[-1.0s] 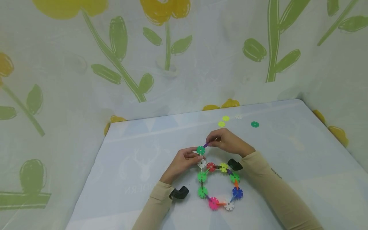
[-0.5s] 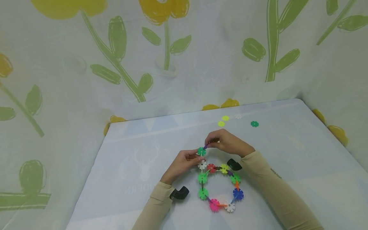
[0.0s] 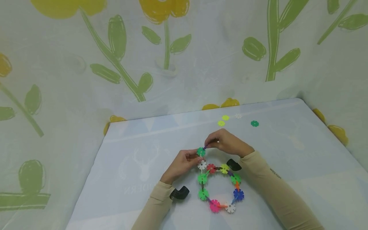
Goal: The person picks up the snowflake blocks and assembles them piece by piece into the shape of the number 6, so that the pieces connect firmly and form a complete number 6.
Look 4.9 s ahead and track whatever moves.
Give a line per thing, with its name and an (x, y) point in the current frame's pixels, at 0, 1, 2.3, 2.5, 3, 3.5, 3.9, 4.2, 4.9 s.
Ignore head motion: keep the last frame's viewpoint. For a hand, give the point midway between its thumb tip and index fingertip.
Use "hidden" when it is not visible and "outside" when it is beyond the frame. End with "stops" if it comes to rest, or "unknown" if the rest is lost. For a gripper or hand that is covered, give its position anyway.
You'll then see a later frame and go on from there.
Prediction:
purple snowflake block: (206, 146) (204, 149) (203, 151) stops
green snowflake block: (255, 123) (255, 123) (254, 123) (253, 126) (238, 125) (220, 131) (211, 140) (207, 145) (205, 149)
right hand: (205, 149) (202, 150) (255, 123) (254, 124) (239, 123) (220, 129) (211, 138) (207, 142) (205, 148)

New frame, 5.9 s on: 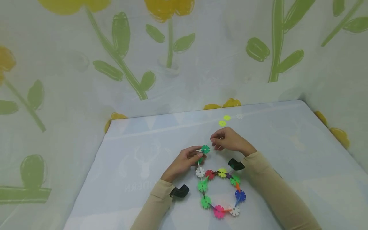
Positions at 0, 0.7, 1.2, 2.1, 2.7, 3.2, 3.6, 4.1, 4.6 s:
yellow snowflake block: (223, 123) (223, 123) (223, 126) (217, 139) (213, 149) stops
right hand: (211, 142) (223, 123) (223, 127) (218, 140) (214, 150) (213, 151) (212, 151) stops

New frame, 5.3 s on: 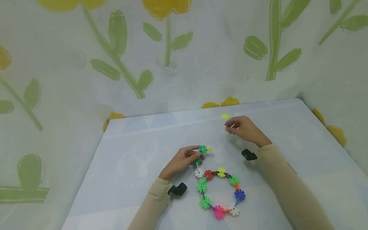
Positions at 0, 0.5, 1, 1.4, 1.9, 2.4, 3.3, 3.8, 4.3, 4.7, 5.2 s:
white snowflake block: (238, 115) (238, 115) (238, 116) (239, 120) (234, 125) (227, 135) (217, 149) stops
right hand: (225, 129) (239, 111) (238, 116) (239, 118) (235, 123) (226, 133) (216, 148) (215, 148) (214, 147) (224, 134) (227, 115)

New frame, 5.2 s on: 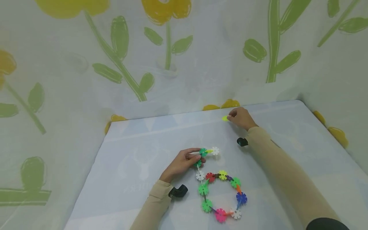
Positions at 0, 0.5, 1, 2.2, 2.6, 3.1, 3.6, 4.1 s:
multicolored snowflake block assembly: (221, 187) (220, 187) (220, 186) (217, 182) stops
white snowflake block: (215, 151) (215, 151) (214, 150) (211, 147) stops
yellow snowflake block: (225, 118) (226, 119) (224, 126) (218, 144) (218, 145) (217, 145) (216, 146) (215, 146)
right hand: (228, 117) (226, 120) (223, 125) (219, 146) (219, 147) (218, 148) (217, 149) (216, 150)

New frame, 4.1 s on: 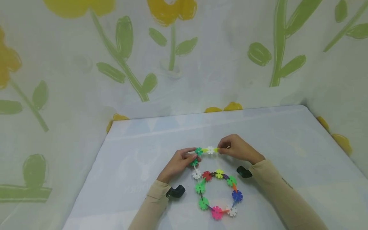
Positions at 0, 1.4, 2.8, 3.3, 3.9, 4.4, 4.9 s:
multicolored snowflake block assembly: (217, 184) (216, 184) (216, 186) (216, 186) (216, 182) (215, 177) (213, 171)
green snowflake block: (199, 151) (198, 152) hidden hidden hidden (203, 147) (201, 143)
yellow snowflake block: (205, 150) (203, 150) hidden hidden (208, 147) (209, 145) (207, 141)
white snowflake block: (210, 150) (209, 150) (207, 153) (207, 152) (213, 146) (213, 143) (212, 139)
yellow snowflake block: (217, 149) (215, 150) (212, 151) (211, 151) (218, 144) (218, 140) (216, 137)
left hand: (197, 153) (196, 153) (206, 152) (207, 151) (204, 144) (221, 201) (216, 202)
right hand: (217, 153) (215, 153) (211, 154) (210, 154) (218, 147) (218, 142) (216, 139)

